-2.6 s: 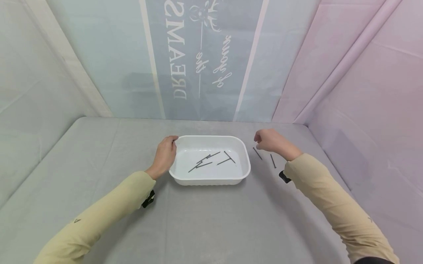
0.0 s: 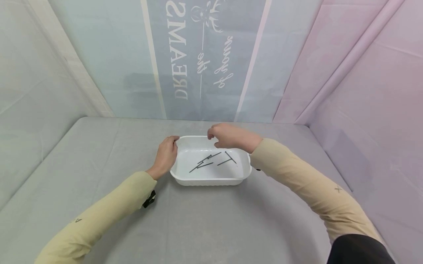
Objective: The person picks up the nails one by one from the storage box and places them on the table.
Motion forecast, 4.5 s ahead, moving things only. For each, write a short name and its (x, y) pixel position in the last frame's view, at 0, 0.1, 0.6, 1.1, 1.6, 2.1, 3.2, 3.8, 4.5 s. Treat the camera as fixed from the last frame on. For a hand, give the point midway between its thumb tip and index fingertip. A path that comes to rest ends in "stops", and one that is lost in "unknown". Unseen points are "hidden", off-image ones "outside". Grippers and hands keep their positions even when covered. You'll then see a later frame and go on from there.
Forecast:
right hand: (216, 142) (214, 142) (207, 145) (204, 151) (204, 156) (206, 157) (206, 159) (206, 158) (210, 156)

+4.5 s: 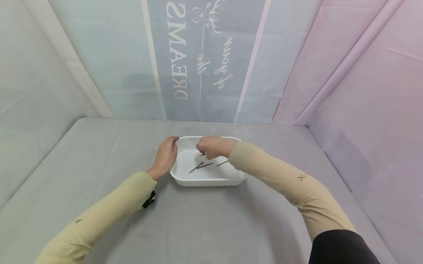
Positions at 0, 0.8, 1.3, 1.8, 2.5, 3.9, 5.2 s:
dark metal nail: (204, 155) (214, 149) (222, 146) (229, 143) (240, 141) (259, 150) (262, 167)
right hand: (209, 156) (221, 149) (228, 146) (236, 144) (247, 142) (265, 152) (267, 167)

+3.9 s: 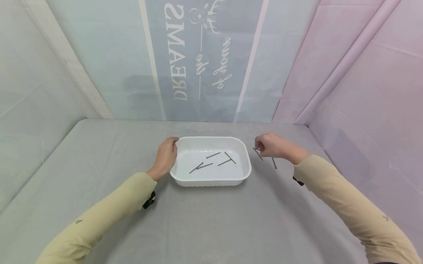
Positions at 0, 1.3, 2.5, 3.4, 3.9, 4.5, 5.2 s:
dark metal nail: (258, 150) (262, 166) (263, 169) (263, 169) (263, 169) (263, 169) hidden
right hand: (265, 152) (267, 167) (265, 158) (256, 151) (246, 151) (232, 152) (218, 154)

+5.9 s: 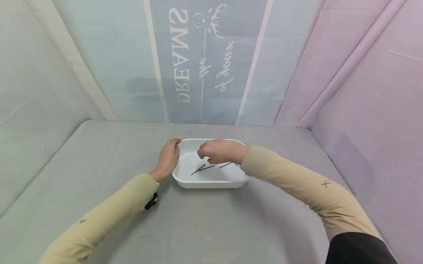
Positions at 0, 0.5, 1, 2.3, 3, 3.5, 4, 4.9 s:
dark metal nail: (198, 169) (198, 169) (198, 169) (196, 170) (196, 166) (203, 162) (209, 159) (222, 153)
right hand: (209, 161) (206, 163) (203, 166) (201, 169) (202, 166) (209, 162) (216, 159) (228, 153)

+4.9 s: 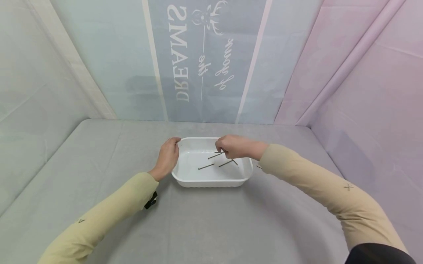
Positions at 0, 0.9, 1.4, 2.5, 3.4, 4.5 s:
dark metal nail: (221, 152) (234, 146) (242, 144) (257, 140) (264, 141) (268, 149)
right hand: (228, 152) (240, 147) (249, 145) (263, 142) (271, 143) (273, 148)

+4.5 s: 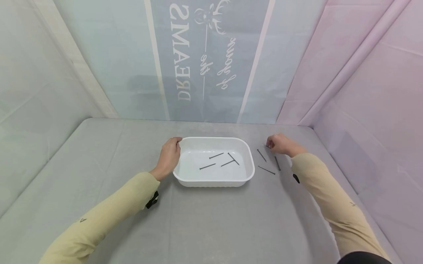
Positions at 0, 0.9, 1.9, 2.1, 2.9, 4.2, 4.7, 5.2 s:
left hand: (182, 141) (182, 141) (182, 141) (182, 141) (182, 141) (184, 130) (192, 128) (201, 124)
right hand: (275, 148) (272, 146) (262, 142) (260, 142) (251, 148) stops

